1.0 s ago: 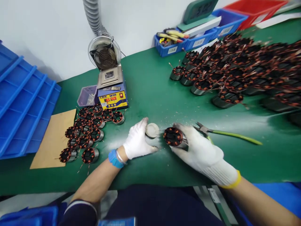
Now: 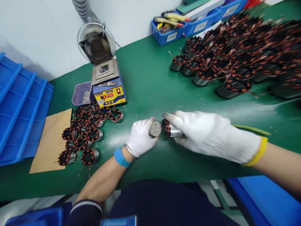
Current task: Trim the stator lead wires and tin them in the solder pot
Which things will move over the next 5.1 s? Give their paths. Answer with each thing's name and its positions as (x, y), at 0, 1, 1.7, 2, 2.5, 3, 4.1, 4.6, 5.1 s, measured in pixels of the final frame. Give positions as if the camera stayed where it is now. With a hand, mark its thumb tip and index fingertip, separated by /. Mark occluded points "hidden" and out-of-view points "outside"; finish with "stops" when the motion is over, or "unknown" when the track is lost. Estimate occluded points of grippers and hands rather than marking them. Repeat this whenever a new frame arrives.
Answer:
copper-wound stator: (178, 129) (188, 124) (174, 126) (170, 120) (101, 46) (104, 46) (96, 53) (103, 41) (166, 130)
left hand: (156, 134)/(154, 119) (156, 133)/(153, 121) (155, 132)/(152, 121) (157, 133)/(150, 119) (154, 128)/(140, 112) (156, 128)/(144, 113) (153, 125)/(141, 112) (150, 124)/(139, 110) (181, 140)/(170, 123)

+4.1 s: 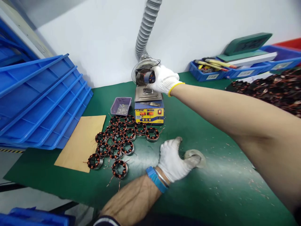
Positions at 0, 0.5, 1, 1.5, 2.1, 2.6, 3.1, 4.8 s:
copper-wound stator: (149, 77) (163, 71) (229, 171) outside outside hidden hidden hidden
copper-wound stator: (127, 148) (127, 148) (127, 148) hidden hidden hidden (132, 152) (245, 213)
left hand: (198, 158)/(180, 138) (195, 156)/(178, 136) (258, 192)/(235, 164) outside outside (148, 163)/(144, 151) (133, 158)/(133, 155) (214, 189)/(204, 189)
right hand: (147, 86)/(151, 73) (156, 83)/(164, 65) (225, 192)/(238, 156) outside outside unknown

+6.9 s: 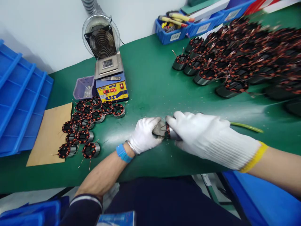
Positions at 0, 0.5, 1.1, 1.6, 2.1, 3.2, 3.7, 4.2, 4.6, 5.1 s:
copper-wound stator: (173, 131) (171, 130) (182, 126) (178, 125) (202, 121) (146, 56) (104, 49) (100, 40) (102, 54) (141, 57)
left hand: (161, 135)/(162, 120) (163, 136)/(161, 121) (159, 133)/(157, 120) (161, 133)/(157, 121) (159, 133)/(157, 120) (164, 139)/(155, 111) (159, 127)/(152, 118) (150, 118)/(143, 121) (152, 118)/(143, 108) (147, 116)/(140, 107)
right hand: (180, 134)/(177, 127) (182, 134)/(176, 122) (183, 135)/(180, 121) (174, 131)/(180, 120) (189, 125)/(195, 105) (144, 54)/(136, 51) (103, 53)/(103, 57) (95, 49)/(106, 43) (99, 59)/(105, 52) (145, 71)/(156, 34)

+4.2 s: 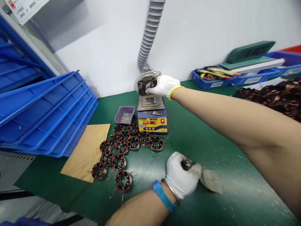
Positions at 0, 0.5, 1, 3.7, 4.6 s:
copper-wound stator: (151, 85) (149, 93) (199, 107) hidden hidden
copper-wound stator: (124, 180) (124, 180) (124, 180) outside (246, 196)
left hand: (198, 166)/(188, 167) (200, 167)/(186, 150) (195, 162)/(182, 147) outside/(206, 186) (216, 197)/(208, 171)
right hand: (146, 91)/(154, 87) (146, 97)/(151, 92) (209, 122)/(215, 92) unknown

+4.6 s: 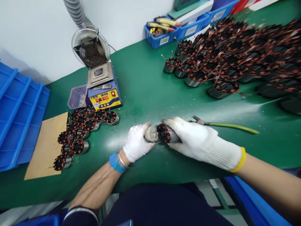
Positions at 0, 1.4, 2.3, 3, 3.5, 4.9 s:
copper-wound stator: (167, 133) (169, 129) (171, 131) (171, 128) (121, 67) (95, 56)
left hand: (155, 140)/(151, 125) (154, 141)/(148, 124) (155, 141)/(150, 125) (157, 141)/(152, 126) (163, 148)/(152, 120) (163, 143)/(153, 121)
right hand: (172, 137)/(163, 123) (167, 134)/(171, 118) (177, 130)/(168, 126) (171, 130)/(164, 132) (117, 64)/(118, 65) (93, 60)/(96, 63)

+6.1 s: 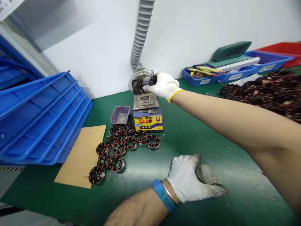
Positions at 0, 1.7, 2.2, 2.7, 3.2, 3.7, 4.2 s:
copper-wound stator: (130, 143) (130, 143) (135, 156) outside (249, 191) (235, 187) (233, 182)
left hand: (227, 194)/(203, 160) (138, 165)/(134, 160) (142, 162)/(140, 159) outside/(238, 206) (218, 203)/(192, 155) (210, 189)/(200, 164) (210, 190)/(202, 164)

